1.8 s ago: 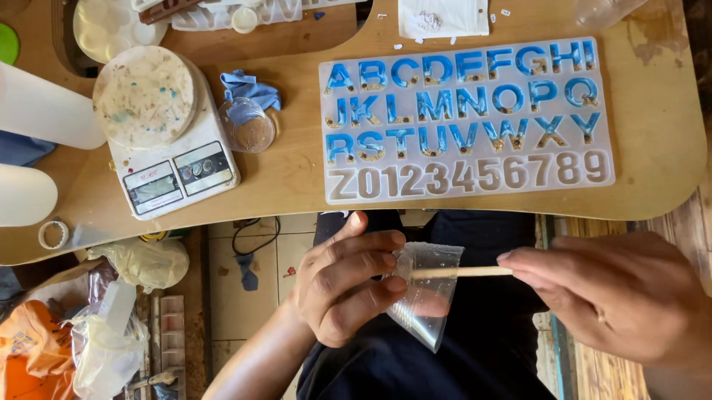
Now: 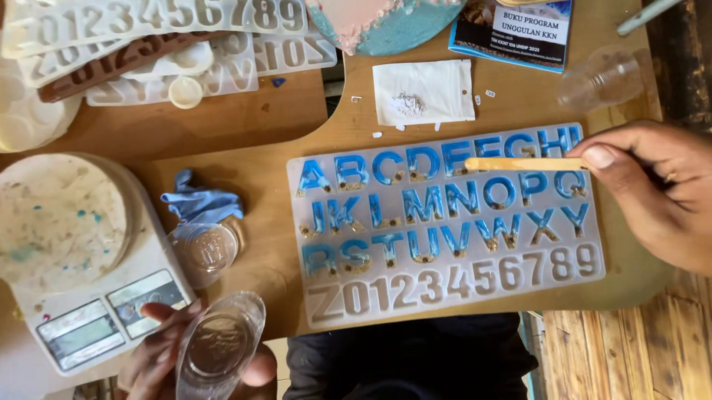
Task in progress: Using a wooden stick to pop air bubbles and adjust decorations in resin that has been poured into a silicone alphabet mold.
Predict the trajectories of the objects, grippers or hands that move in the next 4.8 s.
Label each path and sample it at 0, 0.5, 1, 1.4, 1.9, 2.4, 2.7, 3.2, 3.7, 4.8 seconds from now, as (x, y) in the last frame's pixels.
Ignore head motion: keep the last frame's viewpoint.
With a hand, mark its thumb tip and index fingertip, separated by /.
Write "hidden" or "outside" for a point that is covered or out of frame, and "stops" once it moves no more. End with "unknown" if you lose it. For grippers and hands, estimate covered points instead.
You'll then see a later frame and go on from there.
clear plastic cup: (220, 347) (224, 341) (224, 343) (224, 345) (224, 341) (225, 342) (224, 355) (222, 353) (216, 363) (220, 357)
flat wooden popsicle stick: (527, 164) (496, 144) (479, 145) (472, 146) (464, 153) (462, 152) (465, 152) (469, 148) (489, 168) (472, 179)
left hand: (271, 370)/(171, 351) (178, 343)/(195, 342) (170, 343)/(189, 345) (172, 334)/(168, 316) (181, 335)/(184, 334) (166, 351)/(179, 340) (171, 359)/(188, 340) (165, 355)/(179, 353) (168, 366)/(183, 335) (160, 378)/(172, 364)
right hand: (593, 151)/(571, 152) (547, 128)/(532, 130) (522, 134)/(512, 133) (509, 139)/(504, 134) (501, 154)/(498, 144) (500, 150)/(497, 143) (502, 152)/(500, 143) (508, 150)/(502, 140) (535, 179)/(528, 157) (510, 198)/(500, 170)

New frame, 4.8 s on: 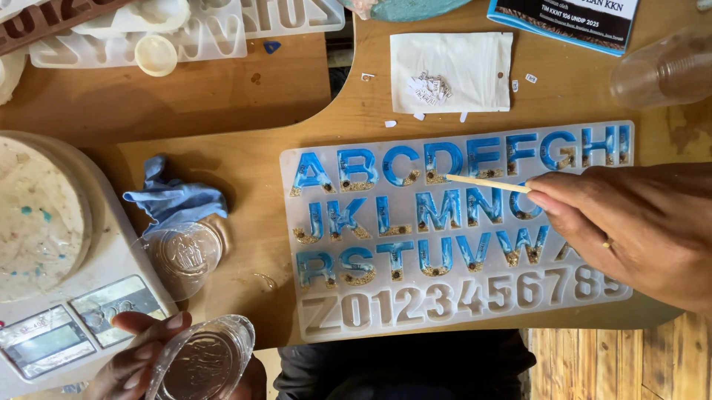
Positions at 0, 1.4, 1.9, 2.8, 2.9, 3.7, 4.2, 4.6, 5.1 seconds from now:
clear plastic cup: (201, 360) outside (240, 383) (196, 329) stops
flat wooden popsicle stick: (495, 184) (637, 247) (273, 379) (195, 311) stops
small blue cloth: (175, 199) (175, 199) (175, 199) (167, 182) (154, 174) outside outside outside outside
left hand: (133, 389)/(148, 371) outside outside outside outside outside outside outside outside
right hand: (543, 214)/(534, 179) outside/(691, 288) outside (176, 188)/(163, 189) (158, 174)/(161, 182) outside outside outside outside

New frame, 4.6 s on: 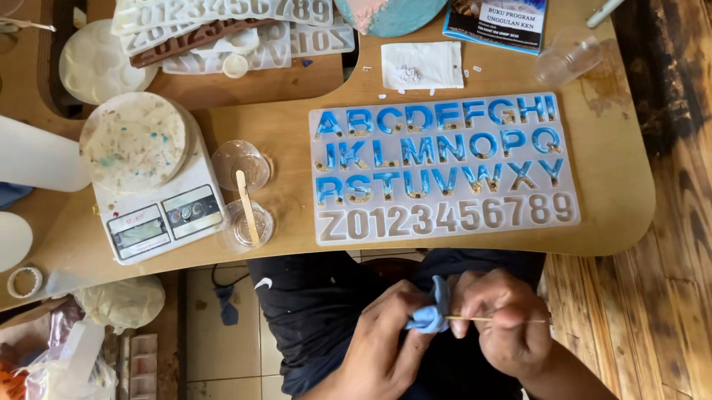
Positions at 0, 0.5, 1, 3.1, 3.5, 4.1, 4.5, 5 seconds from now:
small blue cloth: (432, 311) (384, 315) (322, 307) (330, 319) (304, 300) (293, 326) (292, 324) (297, 337)
thin wooden toothpick: (495, 320) (439, 331) (541, 194) (315, 255) (323, 180) (333, 81) (328, 88) (345, 101)
left hand: (430, 326)/(431, 318) (383, 320)/(372, 334) (312, 307)/(318, 326) (308, 304)/(337, 316) (292, 288)/(315, 299) (270, 304)/(273, 293) (275, 301)/(286, 295) (278, 316)/(285, 306)
right hand: (499, 317)/(477, 317) (425, 351)/(406, 325) (541, 201)/(527, 182) (349, 243)/(337, 234) (329, 270)/(332, 267) (327, 86)/(334, 82) (321, 93)/(333, 92) (339, 104)/(348, 98)

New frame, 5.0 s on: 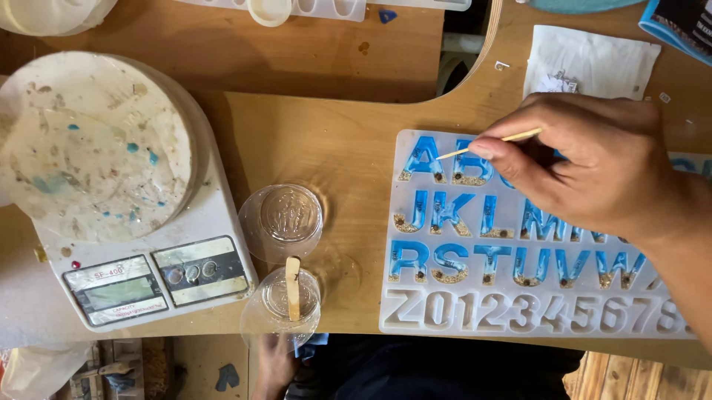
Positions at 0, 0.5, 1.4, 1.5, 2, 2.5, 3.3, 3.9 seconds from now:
thin wooden toothpick: (488, 144) (481, 149) (476, 155) stops
left hand: (290, 320)/(296, 303) (288, 329)/(294, 312) (292, 323)/(297, 308) (291, 318)/(299, 304) (287, 362)/(290, 341) (294, 322)/(300, 306) stops
right hand: (478, 147)/(494, 140) (468, 150)/(496, 145) (464, 157)/(484, 152) (462, 162)/(482, 157) (462, 161)/(479, 159) (468, 158)/(490, 159) (462, 164)/(477, 156) (467, 158)/(484, 153)

